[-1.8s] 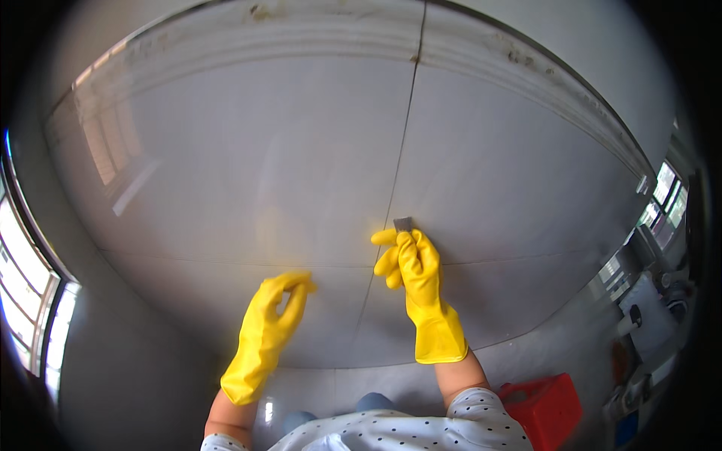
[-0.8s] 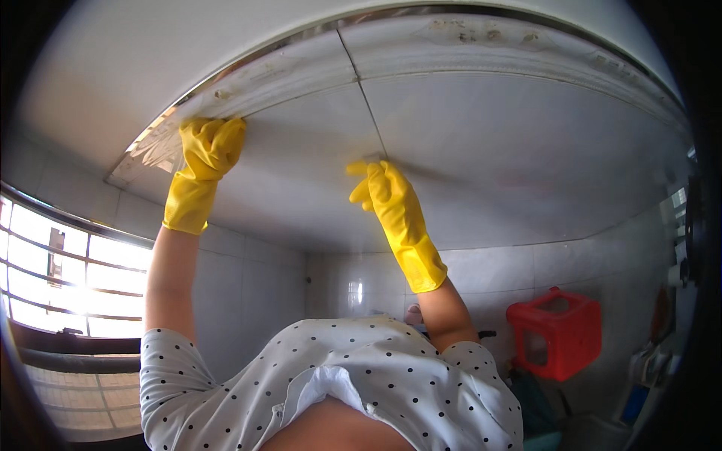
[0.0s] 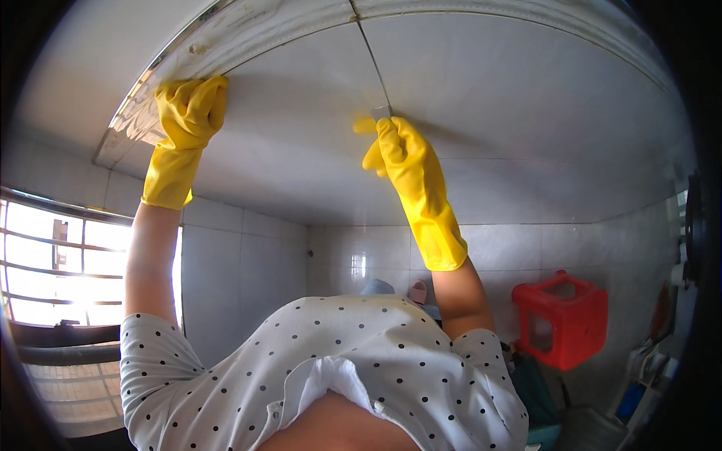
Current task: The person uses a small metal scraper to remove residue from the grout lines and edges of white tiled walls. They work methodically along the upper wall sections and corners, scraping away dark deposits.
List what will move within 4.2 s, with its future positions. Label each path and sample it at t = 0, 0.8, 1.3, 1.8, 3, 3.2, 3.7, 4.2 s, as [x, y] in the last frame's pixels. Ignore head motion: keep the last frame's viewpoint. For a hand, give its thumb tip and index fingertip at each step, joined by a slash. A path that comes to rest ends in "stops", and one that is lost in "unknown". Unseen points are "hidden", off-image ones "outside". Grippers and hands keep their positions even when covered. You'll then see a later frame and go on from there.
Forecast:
small metal scraper: [381, 114] [393, 107] [393, 106] [392, 108] [406, 52] [407, 44] [409, 46] [404, 56]
right hand: [381, 118]/[364, 133] [391, 113]/[376, 127] [390, 109]/[370, 123] [391, 111]/[372, 124] [405, 59]/[374, 77] [405, 55]/[374, 74] [409, 55]/[375, 75] [401, 66]/[378, 87]

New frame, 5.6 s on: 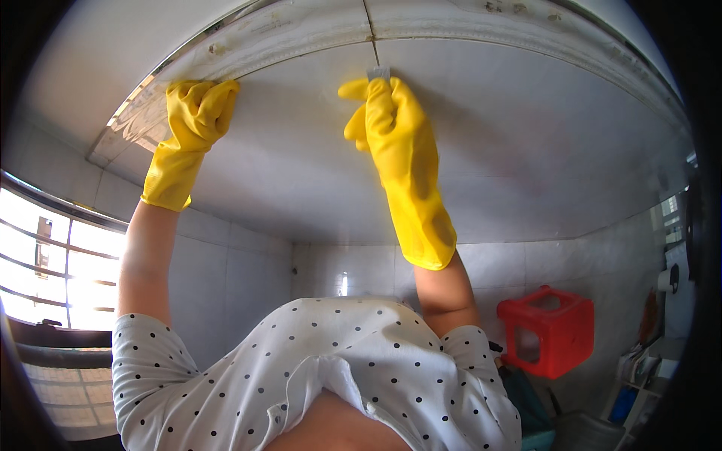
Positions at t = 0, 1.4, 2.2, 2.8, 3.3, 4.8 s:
small metal scraper: [379, 74] [390, 72] [431, 40] [416, 33] [402, 38] [357, 43]
left hand: [226, 84]/[231, 86] [229, 83]/[235, 85] [234, 85]/[238, 84] [238, 85]/[240, 82] [239, 84]/[243, 81] [310, 85]/[321, 73]
right hand: [374, 84]/[351, 102] [386, 80]/[357, 95] [439, 53]/[416, 78] [423, 39]/[429, 81] [413, 50]/[415, 84] [295, 68]/[306, 79]

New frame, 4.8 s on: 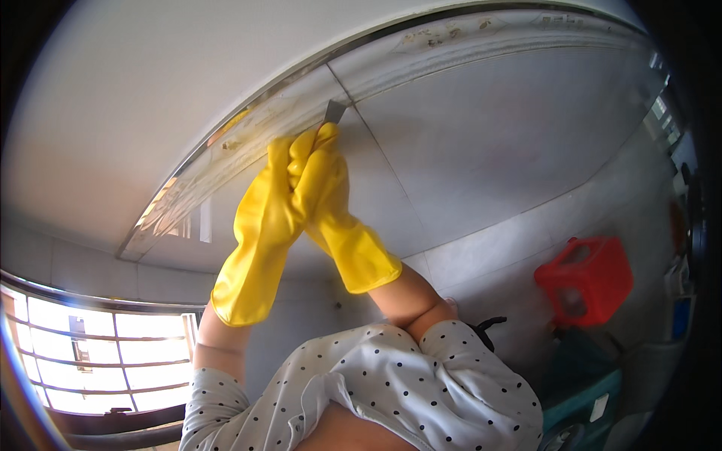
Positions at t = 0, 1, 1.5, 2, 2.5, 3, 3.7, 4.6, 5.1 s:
small metal scraper: [334, 113] [359, 101] [406, 102] [447, 107] [444, 114] [442, 101] [432, 108] [476, 71] [413, 124]
left hand: [313, 158]/[315, 143] [261, 241]/[270, 230] [274, 276]/[299, 256] [307, 288]/[330, 270] [325, 303]/[349, 282] [341, 299]/[364, 277] [343, 296]/[363, 274] [343, 305]/[365, 282] [356, 303]/[375, 283]
right hand: [296, 148]/[307, 154] [358, 113]/[346, 153] [437, 127]/[404, 137] [455, 112]/[425, 140] [449, 113]/[425, 144] [448, 106]/[423, 138] [443, 109]/[409, 131] [468, 82]/[440, 90] [418, 129]/[397, 156]

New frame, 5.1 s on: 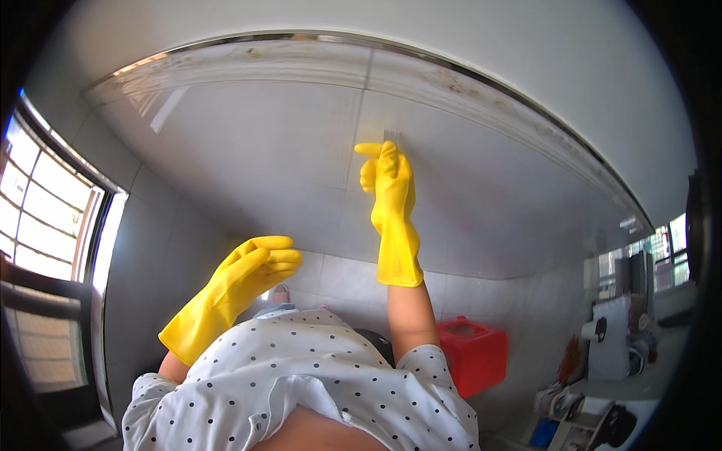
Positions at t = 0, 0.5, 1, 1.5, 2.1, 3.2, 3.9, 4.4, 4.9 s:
small metal scraper: [391, 136] [370, 75] [361, 63] [341, 62] [285, 52] [243, 38] [254, 39] [222, 41] [225, 40]
left hand: [257, 247]/[281, 241] [230, 261]/[249, 251] [206, 243]/[225, 237] [200, 234]/[218, 231] [191, 236]/[210, 232] [177, 235]/[195, 232] [174, 241]/[193, 237] [171, 252]/[190, 247] [162, 256]/[180, 252]
right hand: [393, 141]/[362, 151] [367, 84]/[337, 101] [360, 65]/[331, 81] [341, 65]/[311, 83] [283, 60]/[261, 81] [242, 41]/[251, 69] [251, 46]/[262, 72] [219, 48]/[236, 70] [221, 46]/[235, 69]

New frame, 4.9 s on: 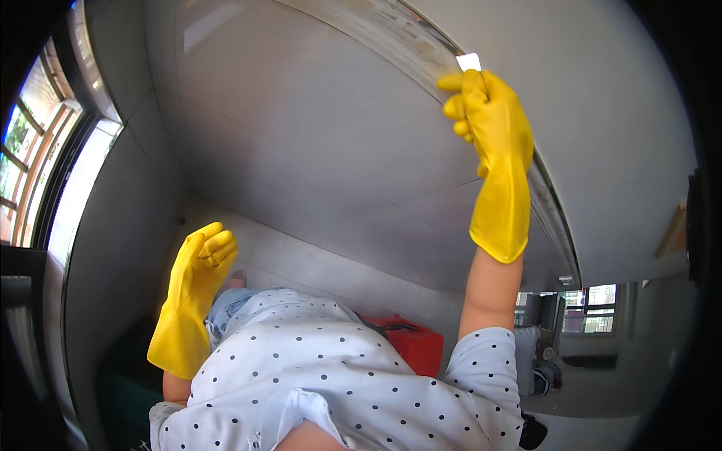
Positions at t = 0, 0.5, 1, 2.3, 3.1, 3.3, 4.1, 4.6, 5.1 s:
small metal scraper: [469, 63] [392, 84] [371, 65] [366, 95] [328, 54] [331, 57] [338, 47] [339, 51] [340, 54]
left hand: [191, 237]/[213, 233] [171, 243]/[191, 238] [169, 239]/[190, 234] [288, 194]/[292, 186] [294, 106]/[305, 112] [296, 105]/[304, 109] [306, 89]/[308, 114] [306, 96]/[306, 113] [308, 92]/[311, 106]
right hand: [469, 70]/[445, 88] [390, 88]/[374, 110] [371, 66]/[353, 93] [363, 99]/[329, 106] [321, 60]/[287, 71] [325, 60]/[292, 66] [335, 50]/[298, 53] stops

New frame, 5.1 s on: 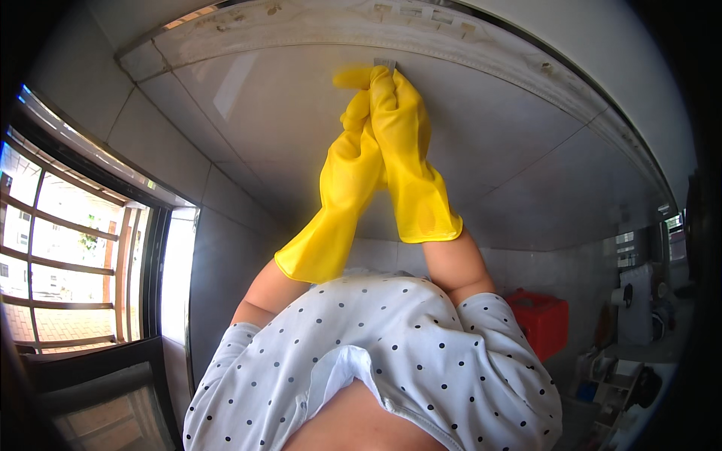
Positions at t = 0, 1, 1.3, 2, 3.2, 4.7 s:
small metal scraper: [385, 64] [407, 64] [411, 59] [429, 67] [406, 80] [382, 64]
left hand: [374, 115]/[381, 125] [393, 123]/[404, 107] [400, 118]/[403, 103] [412, 123]/[415, 112] [397, 133]/[413, 144] [380, 125]/[388, 140]
right hand: [381, 65]/[345, 84] [406, 69]/[370, 83] [410, 67]/[373, 83] [425, 73]/[388, 88] [403, 78]/[370, 98] [378, 68]/[345, 90]

